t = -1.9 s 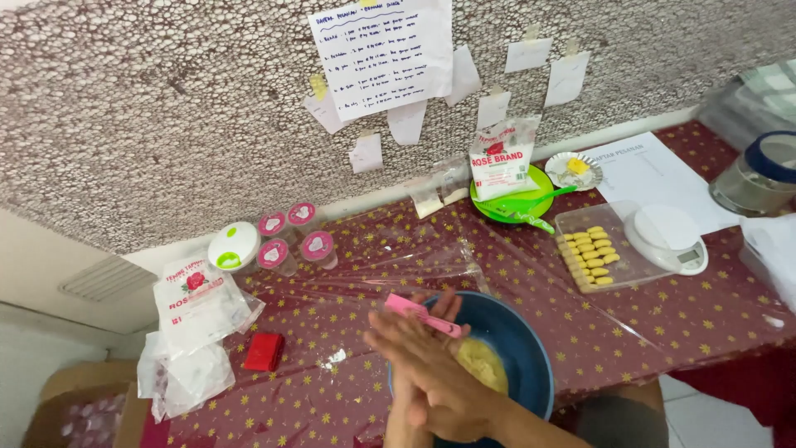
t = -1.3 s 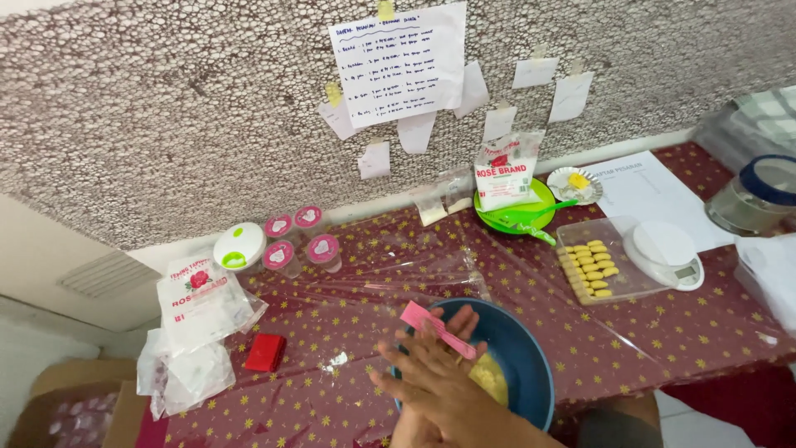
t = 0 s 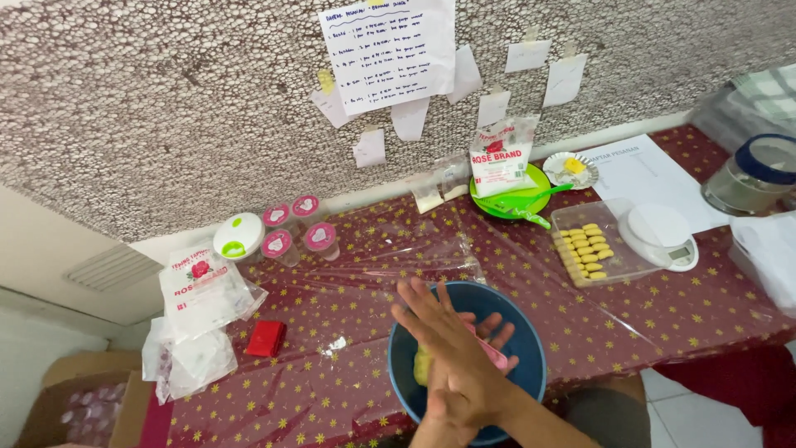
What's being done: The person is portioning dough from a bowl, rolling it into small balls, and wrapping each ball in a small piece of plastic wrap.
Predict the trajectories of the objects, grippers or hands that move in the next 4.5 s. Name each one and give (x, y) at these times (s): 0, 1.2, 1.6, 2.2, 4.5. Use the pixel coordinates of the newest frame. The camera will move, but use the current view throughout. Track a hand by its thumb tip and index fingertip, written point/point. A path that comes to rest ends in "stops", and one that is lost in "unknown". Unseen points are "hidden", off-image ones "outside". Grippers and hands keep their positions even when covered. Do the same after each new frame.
pink ridged plastic dough paddle: (488, 352) (467, 344) (434, 337) (452, 333) (420, 322)
left hand: (435, 358)/(466, 315) (421, 333)/(448, 317) (419, 339)/(407, 322) (405, 356)/(430, 310) (420, 325)/(446, 314)
right hand: (432, 410)/(387, 317) (406, 415)/(364, 347) (426, 444)/(369, 379) (436, 434)/(388, 345) (449, 337)/(419, 325)

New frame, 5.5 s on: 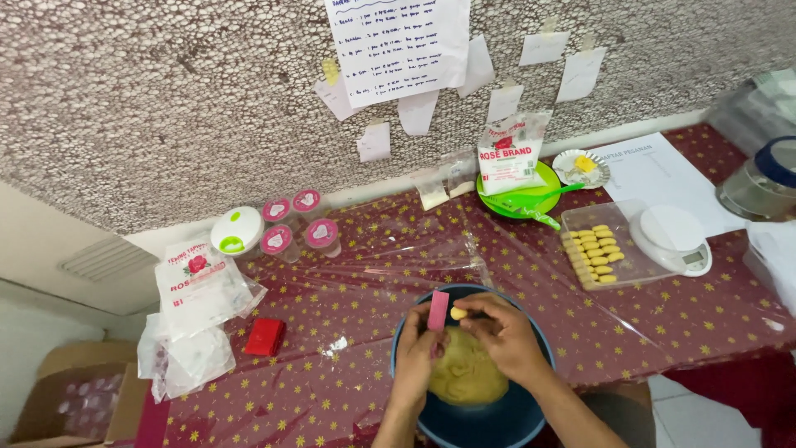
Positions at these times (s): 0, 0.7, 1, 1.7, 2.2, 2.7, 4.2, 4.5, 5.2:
pink ridged plastic dough paddle: (438, 314) (456, 310) (462, 315) (463, 320) (468, 331) (475, 331) (472, 328) stops
small yellow dough piece: (458, 314) (454, 327) (455, 326) (452, 329) (458, 333) (459, 335) (458, 336) (460, 339) (459, 331)
left hand: (439, 328)/(442, 308) (451, 331)/(453, 309) (452, 328)/(459, 314) (453, 329)/(459, 320) (453, 329)/(454, 338) (454, 329)/(455, 341) (454, 330)/(452, 339) (454, 330)/(459, 337) (446, 327)/(453, 328)
right hand: (462, 322)/(453, 306) (458, 329)/(448, 323) (457, 327)/(459, 293) (454, 336)/(454, 303) (452, 342)/(440, 327) (452, 344)/(445, 330) (455, 335)/(448, 328) (455, 333)/(454, 330) (455, 336)/(448, 312)

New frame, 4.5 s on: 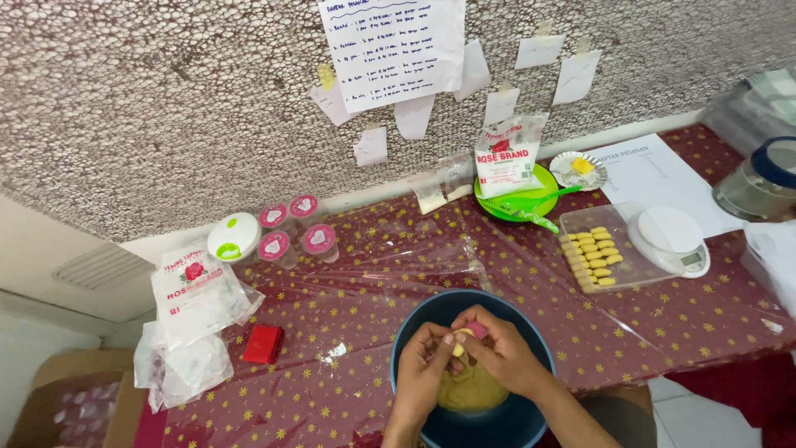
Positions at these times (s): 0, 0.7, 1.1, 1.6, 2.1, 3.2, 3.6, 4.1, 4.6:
pink ridged plastic dough paddle: (475, 331) (472, 327) (461, 336) (472, 326) (474, 325) (467, 321) (455, 332) (469, 326) (470, 329)
left hand: (453, 334)/(459, 341) (446, 331)/(453, 332) (463, 341)/(460, 329) (456, 336)/(460, 335) (458, 337)/(462, 333) (448, 332)/(453, 315) (458, 339)/(455, 324) (457, 340)/(459, 333) (456, 339)/(461, 330)
right hand: (455, 336)/(453, 334) (455, 340)/(447, 316) (459, 333)/(450, 313) (458, 333)/(447, 316) (464, 325)/(453, 317) (462, 332)/(452, 306) (463, 328)/(450, 310) (462, 331)/(459, 322) (463, 326)/(464, 325)

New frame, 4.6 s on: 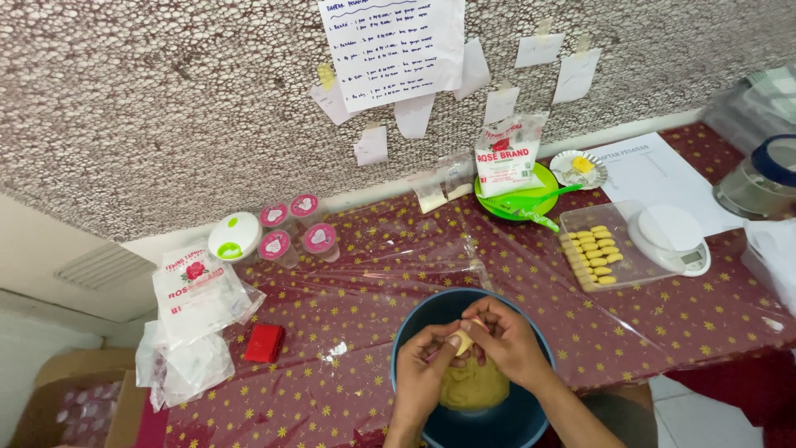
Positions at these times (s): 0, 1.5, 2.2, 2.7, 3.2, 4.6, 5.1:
pink ridged plastic dough paddle: (470, 327) (470, 326) (464, 328) (471, 328) (451, 354) (449, 350) (465, 322)
right hand: (464, 324)/(464, 323) (468, 324)/(459, 315) (463, 326)/(452, 316) (468, 323)/(459, 314) stops

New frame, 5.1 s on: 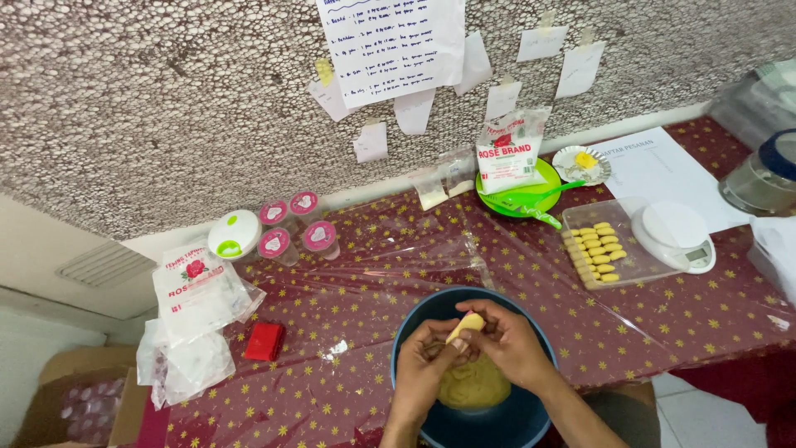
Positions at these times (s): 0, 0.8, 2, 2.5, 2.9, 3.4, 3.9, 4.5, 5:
pink ridged plastic dough paddle: (465, 321) hidden (461, 324) (462, 330) (451, 330) (451, 325) (441, 325) (442, 320) (458, 328)
small yellow dough piece: (466, 327) (463, 336) (459, 328) (461, 335) (451, 328) (451, 324) (443, 325) (442, 319) (459, 326)
left hand: (463, 338)/(462, 327) (455, 334)/(456, 333) (449, 331)/(454, 313) (461, 335)/(465, 324) (446, 327)/(450, 315) (444, 327)/(447, 306) (439, 326)/(439, 304) (440, 326)/(436, 303) (453, 331)/(454, 305)
right hand: (462, 332)/(455, 308) (461, 325)/(459, 329) (467, 319)/(458, 314) (468, 319)/(464, 325) (463, 334)/(465, 333) (468, 317)/(453, 299) (464, 333)/(441, 302) (469, 324)/(455, 298) (470, 317)/(464, 313)

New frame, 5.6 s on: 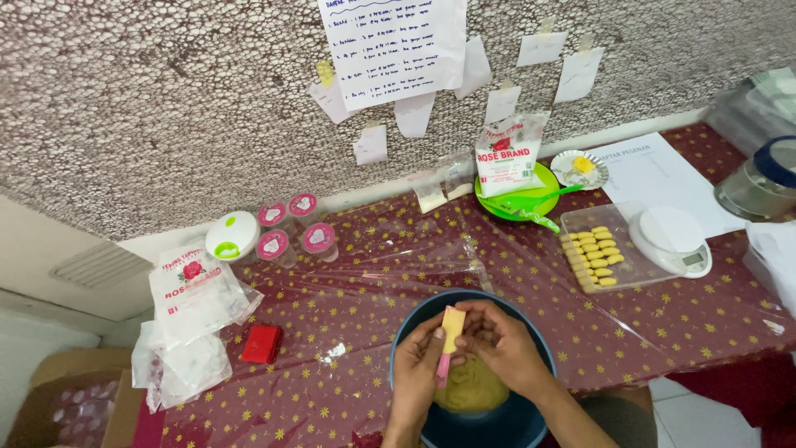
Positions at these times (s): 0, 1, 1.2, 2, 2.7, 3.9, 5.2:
pink ridged plastic dough paddle: (448, 346) (454, 338) (457, 326) (461, 332) stops
small yellow dough piece: (453, 329) (460, 314) (459, 315) (469, 313) (474, 316) (465, 315) (472, 316)
left hand: (444, 330)/(450, 312) (452, 341)/(452, 309) (456, 340)/(453, 308) (460, 344)/(459, 311) (459, 349)/(464, 315) (447, 345)/(453, 311) (451, 345)/(456, 312)
right hand: (457, 336)/(455, 311) (456, 328)/(465, 296) stops

